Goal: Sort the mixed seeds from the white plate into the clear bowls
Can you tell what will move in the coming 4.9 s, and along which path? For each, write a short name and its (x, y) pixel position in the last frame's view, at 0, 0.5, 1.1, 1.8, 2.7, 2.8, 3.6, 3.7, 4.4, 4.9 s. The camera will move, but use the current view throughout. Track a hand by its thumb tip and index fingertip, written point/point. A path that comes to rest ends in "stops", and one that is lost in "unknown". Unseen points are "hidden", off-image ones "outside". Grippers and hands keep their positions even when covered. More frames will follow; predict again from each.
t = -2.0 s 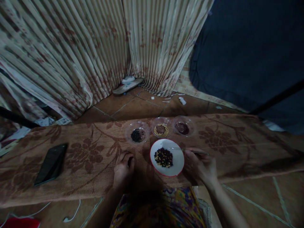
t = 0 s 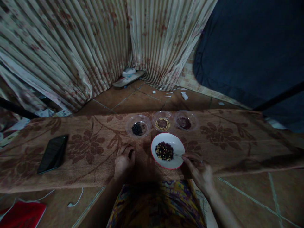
metal tweezers: (185, 156) (190, 140) (192, 147) (185, 155) (185, 155) (185, 155) (184, 155) (184, 155) (187, 155) (194, 133)
right hand: (183, 157)/(182, 157) (185, 139)/(184, 140) (190, 147)/(190, 147) (184, 156)/(182, 156) (183, 156)/(182, 155) (183, 156)/(182, 155) (182, 156)/(181, 155) (182, 156)/(181, 155) (185, 156)/(184, 155) (189, 131)/(187, 131)

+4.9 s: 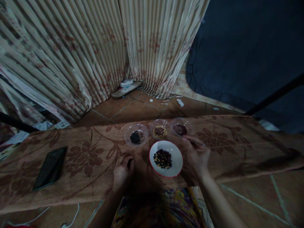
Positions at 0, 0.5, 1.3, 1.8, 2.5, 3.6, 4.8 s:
metal tweezers: (189, 139) (182, 159) (182, 161) (182, 161) (185, 159) (185, 164) (187, 152)
right hand: (184, 138)/(183, 138) (180, 160)/(179, 161) (181, 161)/(180, 161) (180, 160)/(179, 161) (182, 158)/(181, 158) (182, 164)/(181, 164) (183, 151)/(183, 152)

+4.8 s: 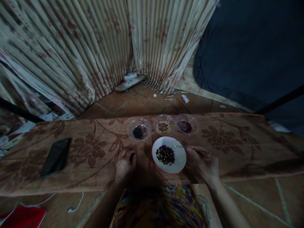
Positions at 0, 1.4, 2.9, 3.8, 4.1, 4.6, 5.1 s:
metal tweezers: (191, 149) (188, 162) (187, 157) (194, 149) (205, 128) (199, 150) (176, 165)
right hand: (187, 148)/(187, 148) (185, 161)/(185, 161) (186, 158)/(184, 158) (194, 146)/(193, 147) (203, 129)/(202, 130) (195, 148)/(193, 147) (175, 164)/(171, 164)

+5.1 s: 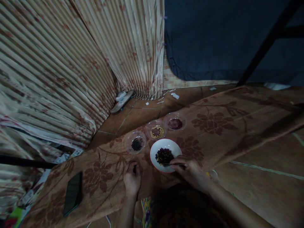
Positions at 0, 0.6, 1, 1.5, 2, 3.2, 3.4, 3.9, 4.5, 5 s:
metal tweezers: (174, 164) (168, 155) (177, 152) (180, 156) (177, 159) (174, 155) (174, 166) (181, 153) stops
right hand: (173, 164)/(170, 165) (167, 157)/(165, 157) (175, 153)/(173, 153) (178, 159)/(176, 158) (176, 161)/(172, 161) (174, 159)/(169, 158) (175, 165)/(170, 164) (180, 155)/(178, 154) stops

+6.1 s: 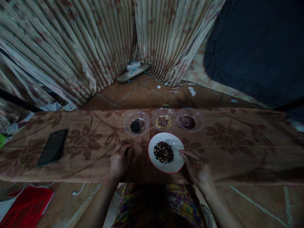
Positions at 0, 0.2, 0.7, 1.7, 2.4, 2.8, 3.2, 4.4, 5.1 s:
metal tweezers: (183, 153) (185, 153) (212, 135) (182, 153) (184, 153) (216, 128) (191, 147) (180, 155) (211, 127)
right hand: (181, 153)/(179, 153) (184, 154)/(181, 153) (207, 133)/(204, 133) (180, 154)/(178, 153) (181, 153)/(179, 153) (211, 129)/(208, 130) (189, 147)/(187, 147) (178, 155)/(175, 154) (210, 129)/(205, 129)

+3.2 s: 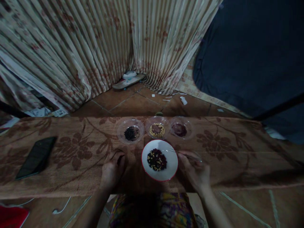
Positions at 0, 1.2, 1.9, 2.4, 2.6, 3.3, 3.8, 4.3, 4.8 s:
metal tweezers: (183, 154) (173, 162) (201, 135) (179, 162) (178, 163) (176, 163) (175, 163) (199, 138) (177, 161)
right hand: (181, 154)/(180, 154) (171, 162)/(169, 161) (199, 137)/(196, 136) (178, 162)/(176, 162) (175, 165)/(173, 163) (174, 164)/(171, 163) (174, 164)/(171, 162) (200, 139)/(196, 139) (175, 161)/(173, 161)

